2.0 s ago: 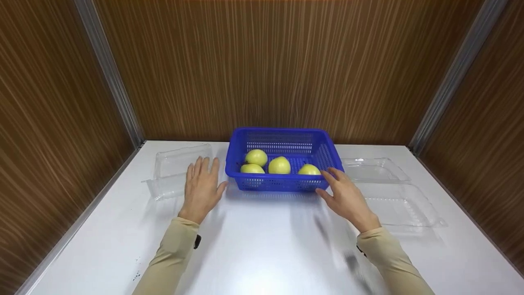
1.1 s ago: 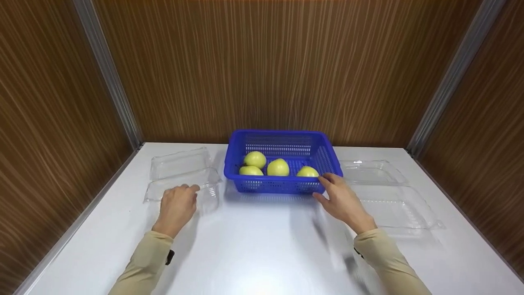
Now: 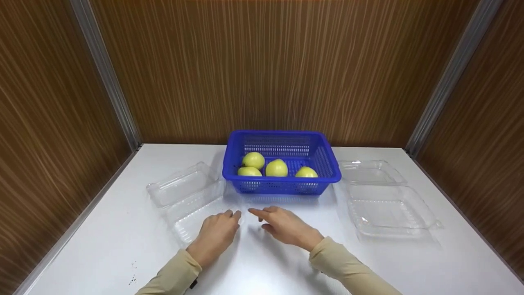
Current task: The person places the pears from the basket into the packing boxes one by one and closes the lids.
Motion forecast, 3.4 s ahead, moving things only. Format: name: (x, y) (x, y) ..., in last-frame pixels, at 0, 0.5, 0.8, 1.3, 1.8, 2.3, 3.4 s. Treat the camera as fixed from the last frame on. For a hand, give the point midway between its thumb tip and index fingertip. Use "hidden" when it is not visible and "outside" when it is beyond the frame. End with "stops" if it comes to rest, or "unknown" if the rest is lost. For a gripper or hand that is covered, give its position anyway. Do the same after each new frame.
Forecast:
clear plastic clamshell box: (195, 202) (195, 205) (208, 218) (226, 224) (244, 228) (251, 227) (251, 227)
left hand: (241, 219) (240, 222) (220, 212) (220, 218) (242, 229) (247, 194) (255, 166)
right hand: (261, 216) (256, 215) (268, 215) (288, 208) (297, 201) (302, 202) (303, 207)

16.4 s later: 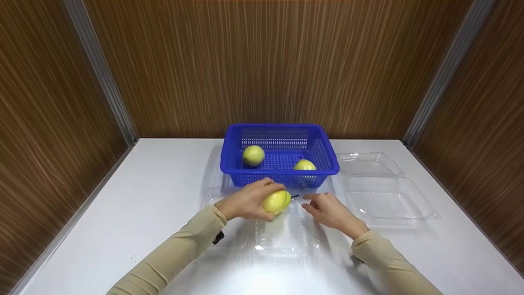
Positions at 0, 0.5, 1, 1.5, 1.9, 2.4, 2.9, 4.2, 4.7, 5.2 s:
yellow pear: (276, 202) (281, 217) (282, 229) (280, 230) (278, 230) (276, 229) (265, 232) stops
left hand: (284, 201) (290, 218) (290, 232) (289, 231) (287, 226) (275, 215) (244, 199) (206, 188) (203, 180) (205, 181)

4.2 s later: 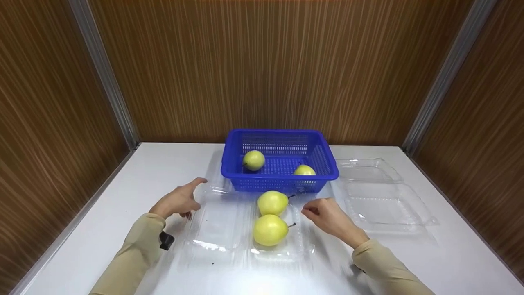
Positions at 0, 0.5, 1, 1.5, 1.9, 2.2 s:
clear plastic clamshell box: (249, 224) (246, 222) (245, 221) (248, 218) (257, 218) (261, 219)
left hand: (206, 192) (203, 184) (205, 185) (222, 166) (243, 159) (257, 161)
right hand: (307, 211) (306, 212) (303, 212) (297, 213) stops

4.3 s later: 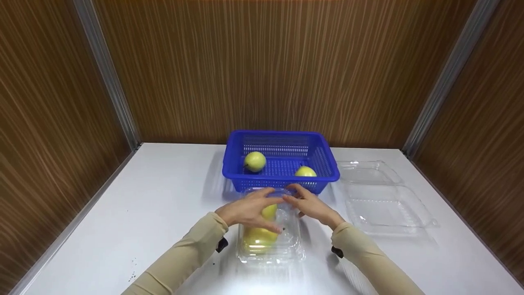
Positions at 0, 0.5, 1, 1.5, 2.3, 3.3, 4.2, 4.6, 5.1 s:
clear plastic clamshell box: (270, 225) (273, 225) (274, 224) (274, 224) (276, 220) (279, 215) (279, 215) (273, 214) (260, 214)
yellow pear: (264, 210) (270, 207) (276, 206) (278, 207) (286, 209) (296, 209) (296, 209) (291, 209) (279, 210)
yellow pear: (260, 235) (263, 234) (265, 231) (261, 228) (259, 219) (266, 206) (265, 206) (261, 205) (249, 205)
left hand: (288, 212) (284, 223) (271, 229) (262, 226) (250, 209) (246, 207) (246, 211) (242, 210) (229, 210)
right hand: (287, 191) (295, 192) (302, 194) (304, 199) (316, 208) (317, 217) (318, 217) (313, 218) (299, 219)

